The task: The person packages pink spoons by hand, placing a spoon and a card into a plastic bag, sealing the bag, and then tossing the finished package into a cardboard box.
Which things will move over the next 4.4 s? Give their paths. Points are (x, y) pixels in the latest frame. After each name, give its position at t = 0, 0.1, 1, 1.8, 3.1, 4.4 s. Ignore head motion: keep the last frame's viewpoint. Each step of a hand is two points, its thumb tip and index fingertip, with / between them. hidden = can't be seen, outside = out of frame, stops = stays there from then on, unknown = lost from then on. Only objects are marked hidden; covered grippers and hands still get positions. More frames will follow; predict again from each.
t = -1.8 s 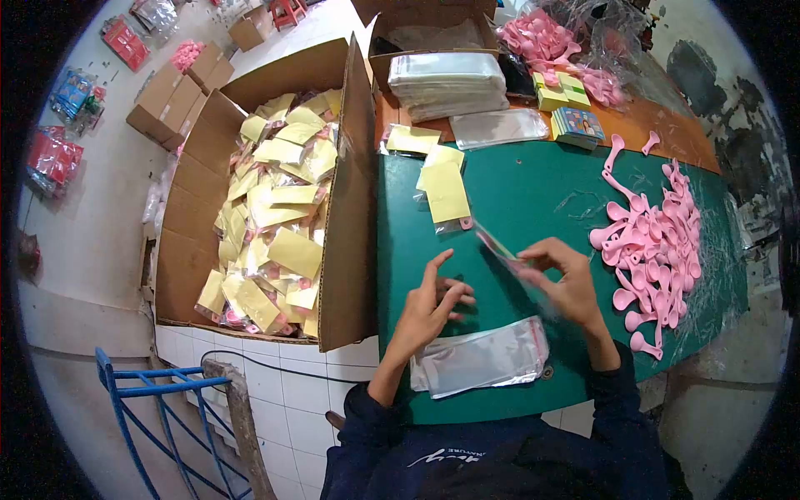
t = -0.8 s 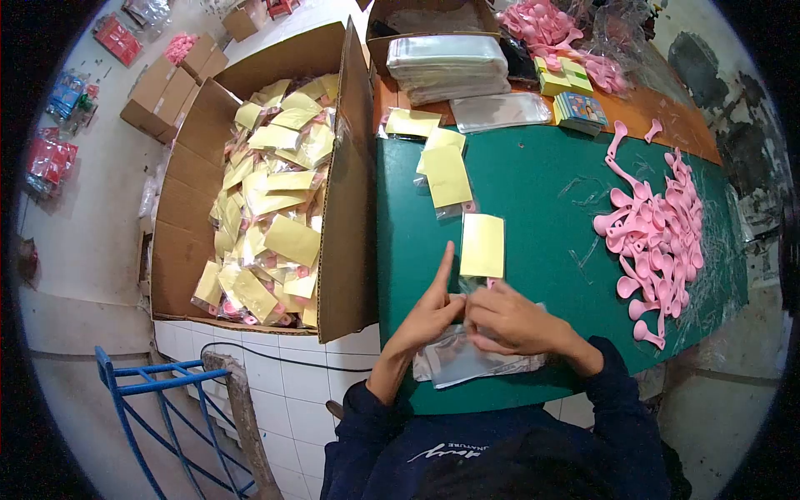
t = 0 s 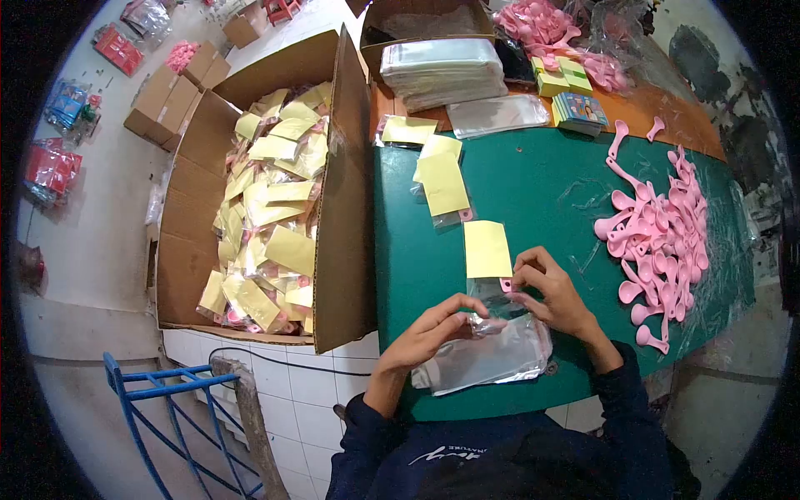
clear packet with pink spoon and yellow-backed card: (488, 257) (490, 258) (485, 257) (462, 189) (437, 170) (437, 170)
pink plastic spoon: (618, 139) (618, 139) (618, 139) (618, 139) (543, 269) hidden
clear plastic bag: hidden hidden hidden hidden (495, 310) (486, 291)
left hand: (465, 313)/(481, 310) (461, 310)/(473, 306) (477, 292)/(467, 279) (456, 241)/(439, 192) (487, 310)/(477, 289) (464, 282)/(492, 275)
right hand: (512, 299)/(515, 284) (515, 298)/(518, 287) (514, 275)/(521, 276) (597, 182)/(598, 174) (565, 243)/(565, 224) (584, 102)/(593, 108)

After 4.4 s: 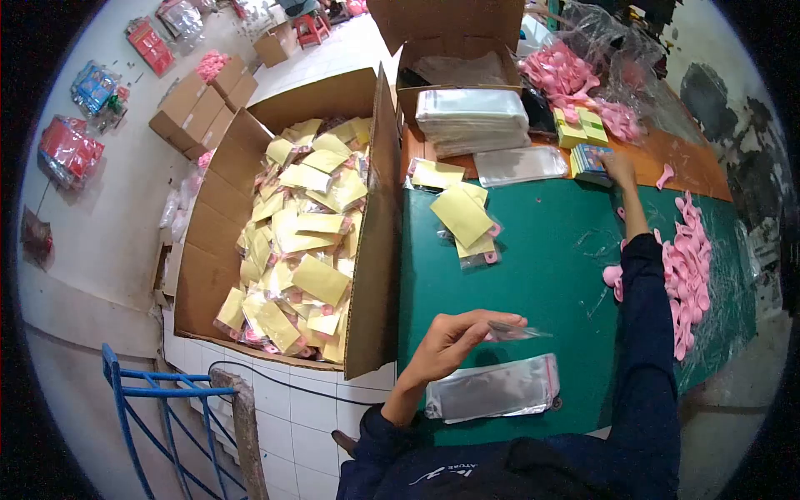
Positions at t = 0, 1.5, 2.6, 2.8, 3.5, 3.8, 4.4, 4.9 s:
clear plastic bag: (506, 331) (520, 325) (493, 304) (493, 305) (494, 308) (492, 315) (498, 308) (496, 301)
picture card with yellow back: (591, 157) (520, 317) (493, 294) (492, 294) (494, 298) (491, 305) (496, 300) (495, 296)
left hand: (489, 323)/(512, 318) (495, 334)/(487, 280) (480, 354)/(473, 313) (479, 349)/(469, 311) (483, 339)/(482, 310) (485, 344)/(501, 341) (491, 350)/(485, 342) (491, 339)/(480, 333)
right hand: (600, 153)/(607, 158) (543, 323)/(548, 318) (492, 369)/(492, 351) (493, 365)/(494, 350) (555, 362)/(560, 349) (642, 253)/(644, 228) (516, 343)/(522, 334) (521, 321)/(523, 322)

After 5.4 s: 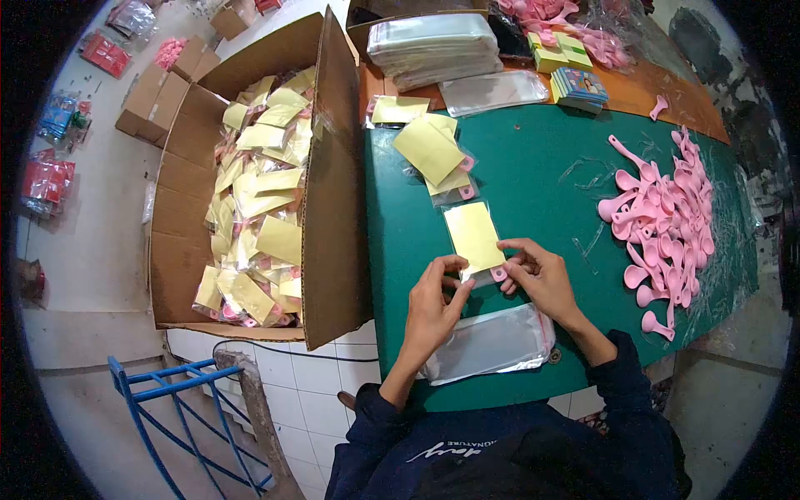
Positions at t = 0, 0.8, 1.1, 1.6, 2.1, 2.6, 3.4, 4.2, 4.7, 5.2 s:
clear plastic bag: (475, 244) (471, 199) stops
picture card with yellow back: (474, 237) (472, 193) stops
small pink plastic spoon: hidden (624, 230) (599, 235) (557, 242) hidden hidden hidden hidden hidden hidden
pink plastic spoon: hidden hidden hidden hidden hidden (574, 240) (514, 298) (456, 313) (463, 316) (458, 324)
clear plastic bag: hidden (490, 340) (490, 337) (493, 293) (497, 295) (499, 289) (501, 303) (483, 289) (493, 281) (479, 306)
picture card with yellow back: hidden hidden hidden hidden hidden hidden hidden (575, 84) (586, 86) (556, 225)
blue picture card: hidden hidden hidden hidden hidden hidden hidden hidden (584, 98) (543, 245)
left hand: (472, 283)/(461, 264) (510, 321)/(506, 301) (508, 315)/(507, 299) (487, 293)/(479, 279) (489, 292)/(485, 274) (487, 291)/(484, 272) (499, 291)/(503, 270) (453, 276)/(480, 270) (471, 272)/(492, 268) (471, 282)/(492, 281)
right hand: (507, 264)/(501, 248) (633, 217)/(630, 203) (604, 225)/(598, 209) (572, 238)/(567, 232) (671, 207)/(676, 197) (604, 225)/(608, 212) (532, 283)/(539, 260) (589, 77)/(600, 88) (611, 79)/(610, 71) (586, 218)/(588, 211)

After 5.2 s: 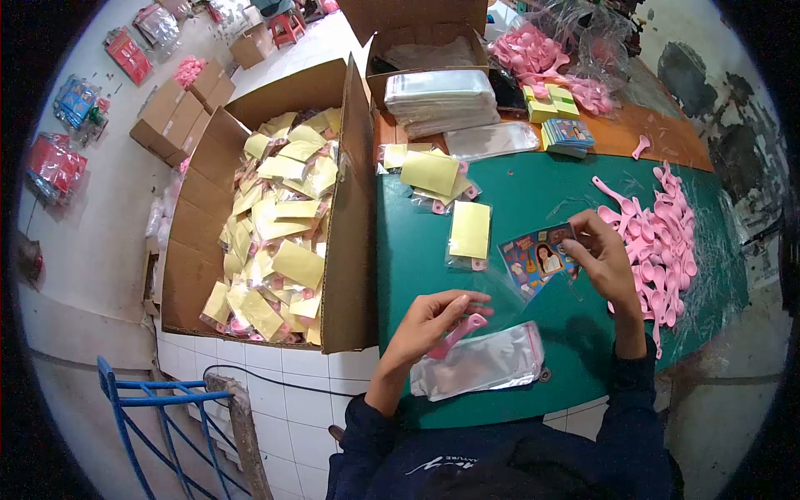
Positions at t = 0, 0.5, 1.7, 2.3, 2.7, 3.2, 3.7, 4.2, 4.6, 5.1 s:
pink plastic spoon: (458, 335) (480, 344) hidden hidden hidden hidden hidden hidden hidden hidden
clear plastic bag: (475, 319) (498, 334) (473, 326) (463, 332) (464, 330) (463, 332) (467, 340) (466, 336) (464, 335) (461, 287)
picture card with yellow back: (540, 250) (520, 322) (469, 314) (462, 321) (463, 319) (461, 318) (462, 325) (464, 329) (461, 328) (459, 281)
left hand: (469, 297)/(486, 299) (494, 321)/(501, 316) (469, 362)/(450, 323) (460, 391)/(447, 348) (457, 375)/(432, 335) (457, 379)/(472, 370) (453, 382)/(451, 362) (459, 373)/(453, 369) (455, 363)/(446, 357) (460, 334)/(447, 299)
right hand: (564, 242)/(566, 237) (532, 322)/(536, 304) (501, 360)/(493, 335) (479, 400)/(477, 385) (484, 404)/(482, 392) (562, 305)/(562, 277) (496, 369)/(498, 359) (494, 354)/(499, 352) (490, 350)/(496, 343) (493, 303)/(498, 278)

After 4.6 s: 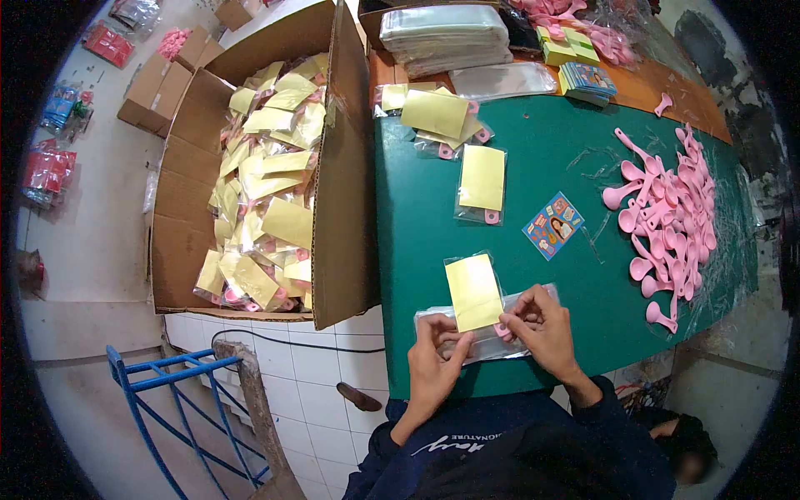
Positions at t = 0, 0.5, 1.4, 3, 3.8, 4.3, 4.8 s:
clear plastic bag: (476, 299) (474, 245) (476, 86) stops
picture card with yellow back: (474, 291) (472, 237) (475, 84) stops
pink plastic spoon: (632, 147) (632, 147) (632, 147) (632, 147) (632, 147) (624, 140) (598, 185)
clear plastic bag: hidden hidden (498, 326) (504, 319) (496, 327) (498, 318) (497, 298)
left hand: (467, 331)/(457, 324) (474, 302)/(459, 261) (514, 314)/(510, 296) (501, 328)/(504, 310) (498, 320)/(494, 313) (497, 316)/(496, 299) (494, 296)/(493, 275)
right hand: (506, 317)/(512, 309) (512, 266)/(518, 236) (647, 160)/(642, 147) (685, 137)/(675, 123) (644, 128)/(644, 116) (618, 139)/(625, 128) (623, 158)/(610, 148)

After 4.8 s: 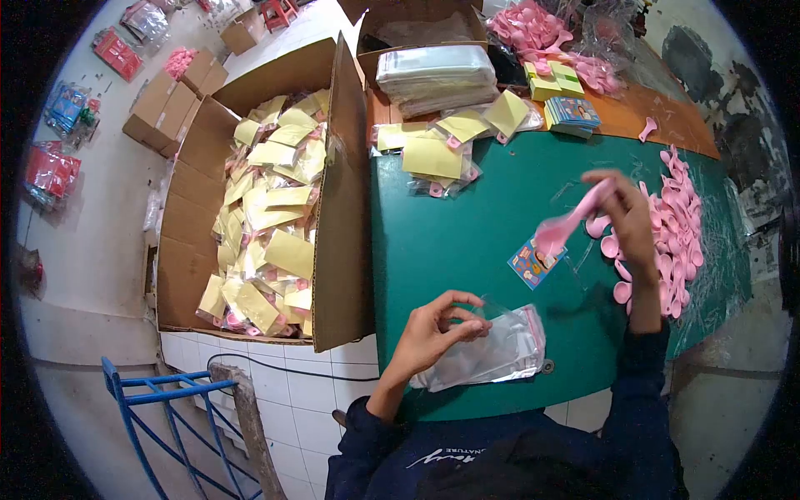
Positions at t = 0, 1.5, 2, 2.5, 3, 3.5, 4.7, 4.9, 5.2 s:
blue picture card: (536, 259) (536, 259) (530, 244) (522, 290) (532, 283) (536, 292) (529, 300) (519, 307) (508, 309)
pink plastic spoon: (572, 219) (460, 339) (452, 331) (459, 328) (470, 326) (466, 325) (473, 328) (476, 333) (475, 335)
clear plastic bag: (481, 325) (481, 305) (475, 296) (484, 322) (490, 314) (488, 305) (493, 318) stops
left hand: (478, 324)/(478, 304) (462, 305)/(484, 307) (457, 297)/(476, 294) (471, 299)/(484, 302) (481, 296)/(493, 297) (477, 293)/(487, 298) (485, 300)/(495, 300) (490, 307)/(499, 300) (489, 312)/(495, 274)
right hand: (597, 191)/(586, 182) (535, 296)/(532, 255) (535, 257)/(535, 235) (539, 289)/(531, 271) (550, 291)/(543, 274) (554, 295)/(547, 277) (545, 300)/(538, 280) (526, 313)/(519, 286) (521, 316)/(507, 294)

